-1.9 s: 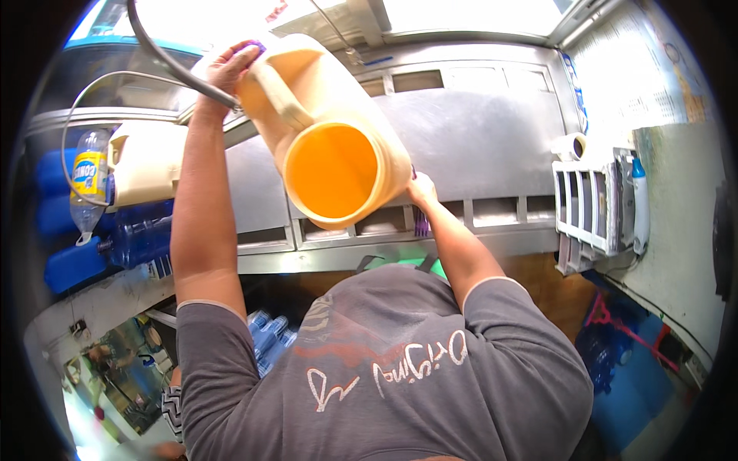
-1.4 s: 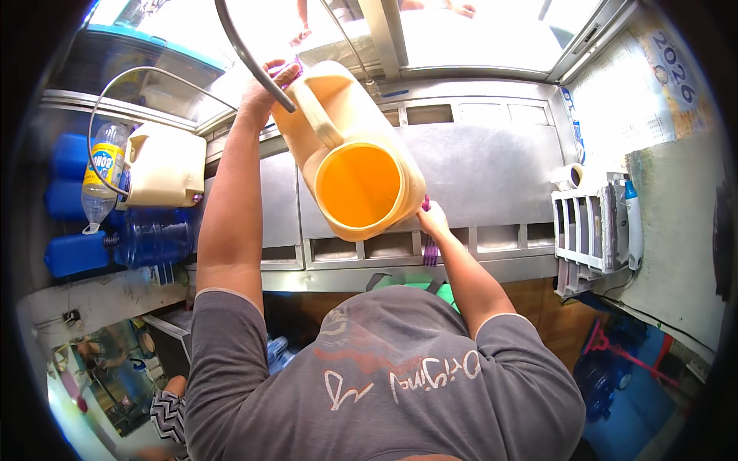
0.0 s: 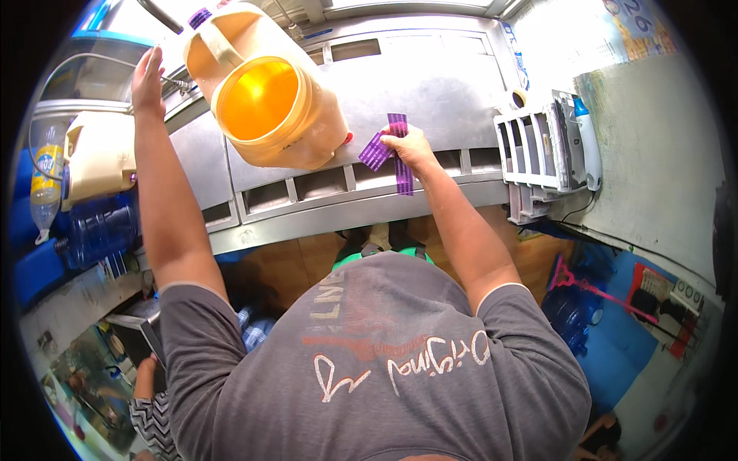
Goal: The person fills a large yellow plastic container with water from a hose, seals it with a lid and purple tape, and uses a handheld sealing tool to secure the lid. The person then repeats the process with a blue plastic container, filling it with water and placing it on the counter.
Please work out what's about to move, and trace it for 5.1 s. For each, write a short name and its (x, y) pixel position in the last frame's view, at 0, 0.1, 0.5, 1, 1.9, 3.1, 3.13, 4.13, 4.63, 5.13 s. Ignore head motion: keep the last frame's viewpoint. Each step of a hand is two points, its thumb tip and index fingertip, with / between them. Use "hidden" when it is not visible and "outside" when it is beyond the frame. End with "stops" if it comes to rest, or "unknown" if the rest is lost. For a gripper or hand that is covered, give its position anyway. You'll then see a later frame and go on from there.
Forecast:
long purple seal strip: (401, 157) (407, 158) (402, 162) (426, 117) stops
short purple seal sleeve: (376, 151) (380, 159) (379, 171) (365, 153) (350, 100) (342, 151) (342, 151) (338, 142) stops
white heat gun with blue nozzle: (588, 143) (588, 143) (588, 143) (588, 143) (588, 143) (588, 143) (588, 143) (547, 146) (389, 157) (388, 158)
left hand: (157, 52)/(155, 49) (167, 120)/(172, 121) (376, 166)/(376, 166) (359, 151)/(360, 151) (337, 133)/(349, 139) (346, 156)/(349, 160) (346, 156)/(349, 160) (330, 152)/(339, 148) (329, 144)/(338, 144) (324, 141)/(337, 144)
right hand: (381, 140)/(382, 135) (382, 146)/(382, 140) (375, 159)/(375, 155) (375, 142)/(382, 131) (344, 112)/(353, 102) (400, 140)/(404, 133) (432, 135)/(435, 129) (550, 187)/(535, 166) (414, 173)/(397, 166) (404, 181)/(396, 166)

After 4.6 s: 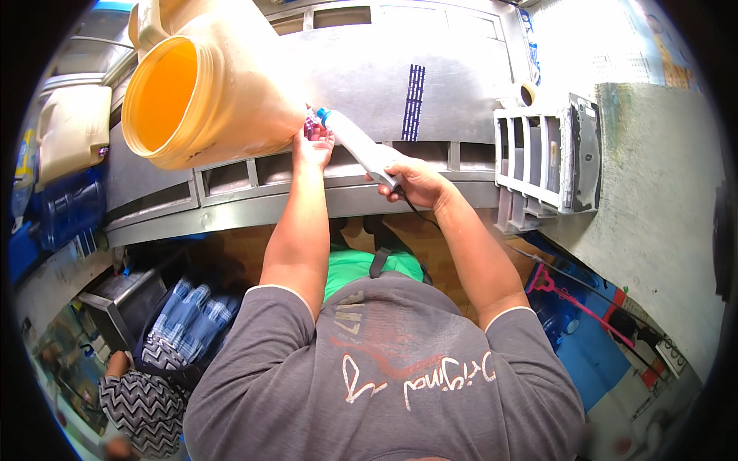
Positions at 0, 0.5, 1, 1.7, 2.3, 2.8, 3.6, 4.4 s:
white heat gun with blue nozzle: (360, 146) (360, 146) (360, 144) (351, 142) (353, 144) (360, 120) (368, 131) (338, 172)
right hand: (387, 169)/(369, 156) (375, 177)/(369, 155) (377, 179)/(369, 154) (370, 177)/(365, 148) (374, 173)/(367, 147) (390, 137)/(377, 121) (400, 139)/(386, 128) (353, 204)/(358, 175)

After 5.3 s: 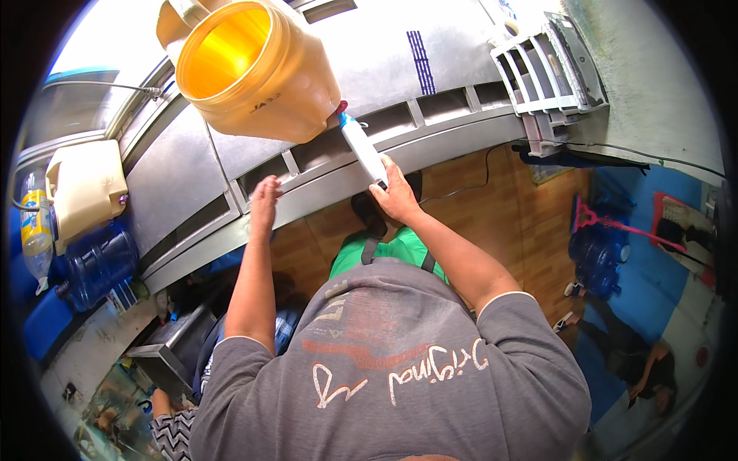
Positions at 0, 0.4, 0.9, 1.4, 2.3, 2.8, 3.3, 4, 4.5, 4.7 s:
purple cap seal: hidden outside outside outside outside outside outside (184, 1) (181, 4) (178, 4)
white heat gun with blue nozzle: (364, 150) (374, 126) (422, 33) outside outside outside outside outside outside outside
left hand: (269, 179)/(275, 177) (135, 62)/(143, 58) outside outside outside outside/(167, 2) (181, 1)/(168, 1) (175, 2)/(166, 6) (172, 7)/(168, 4) (166, 5)/(165, 4)
right hand: (373, 187)/(384, 156) (387, 160)/(395, 130) (450, 56)/(442, 39) outside outside outside outside outside outside outside

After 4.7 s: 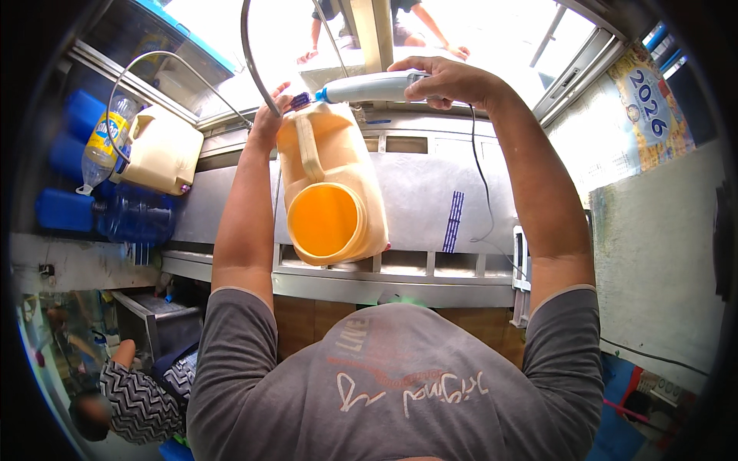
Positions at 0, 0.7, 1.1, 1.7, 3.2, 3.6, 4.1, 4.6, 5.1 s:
purple cap seal: (300, 101) (301, 102) (302, 100) (304, 100) (316, 97) (317, 100) (314, 101) stops
white heat gun with blue nozzle: (369, 89) (365, 88) (367, 79) (366, 86) (335, 49) (327, 48) (318, 56) (364, 37) (587, 277)
left hand: (291, 94)/(291, 85) (300, 98)/(290, 89) (300, 95)/(291, 88) (300, 94)/(295, 89) (324, 96)/(310, 80) (309, 96)/(302, 80) (292, 86)/(302, 81) (311, 86)/(310, 95) (306, 89)/(307, 87)
right hand: (409, 97)/(395, 73) (404, 96)/(388, 72) (403, 89)/(388, 68) (406, 96)/(394, 71) (376, 40)/(360, 21) (365, 37)/(350, 21) (369, 37)/(352, 23) (420, 62)/(405, 43) (585, 303)/(588, 281)

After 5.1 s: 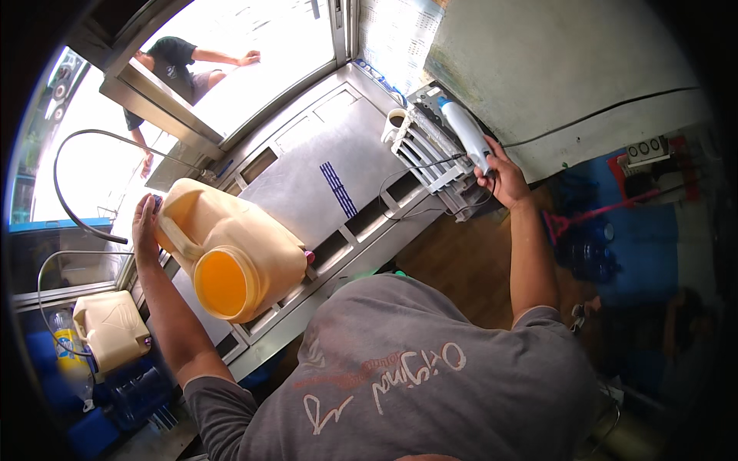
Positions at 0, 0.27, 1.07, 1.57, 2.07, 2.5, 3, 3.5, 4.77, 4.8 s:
large yellow plastic water container: (231, 248) (231, 248) (222, 242) (222, 240) (208, 260) (190, 236) (190, 234) (197, 234) (189, 243) (190, 241)
purple cap seal: (156, 203) (154, 203) (235, 185) (228, 184) (141, 216) (133, 184) (132, 187) hidden hidden hidden
white heat gun with blue nozzle: (466, 134) (461, 115) (454, 106) stops
left hand: (148, 199)/(151, 195) (158, 222)/(149, 238) (200, 224)/(199, 215) (206, 215)/(201, 215) (161, 238)/(169, 237) (155, 206)/(161, 203) (154, 204)/(161, 203) (159, 206)/(165, 206) (164, 198)/(168, 192) (164, 198)/(168, 190)
right hand: (486, 154)/(478, 135) (480, 129)/(472, 120) (282, 171)/(263, 153) (217, 196)/(236, 173) (246, 203)/(254, 202) (221, 155)/(233, 158) (174, 160)/(176, 164) (135, 193)/(139, 185) (149, 181)/(156, 171) (149, 177)/(158, 166)

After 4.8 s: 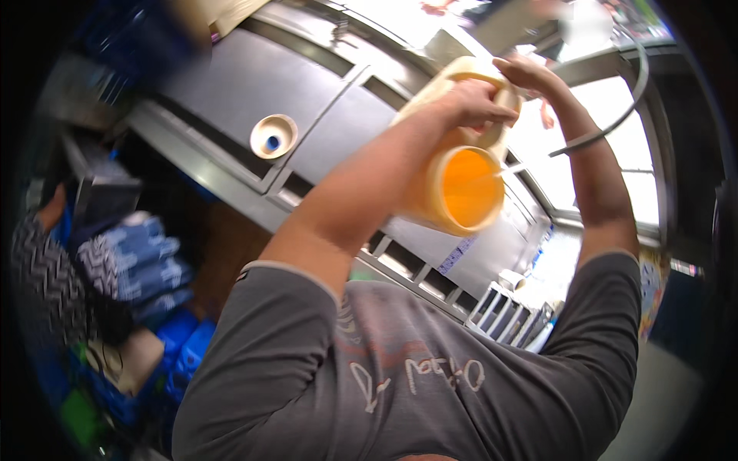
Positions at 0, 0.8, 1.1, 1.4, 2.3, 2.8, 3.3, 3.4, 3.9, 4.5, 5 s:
large yellow plastic water container: (459, 148) (477, 144) (443, 154) (430, 151) (438, 155) (440, 145) (440, 145) (440, 145) (440, 145) (443, 153) (450, 157)
left hand: (516, 122)/(500, 106) (515, 110)/(497, 103) (446, 94)/(431, 83) (326, 168)/(300, 158) (302, 186)/(277, 165) (315, 236)/(305, 205) (360, 244)/(337, 204) (374, 235)/(346, 188) (344, 207)/(302, 186) (440, 233)/(406, 148) (459, 220)/(438, 144)
right hand: (491, 62)/(496, 69) (508, 47)/(506, 73) (514, 66)/(512, 69) (514, 66)/(515, 65) (504, 57)/(499, 65) (462, 182)/(460, 183) (422, 266)/(426, 254) (424, 258)/(427, 249) (424, 264)/(427, 253) (427, 253)/(432, 241) (427, 255)/(433, 241)

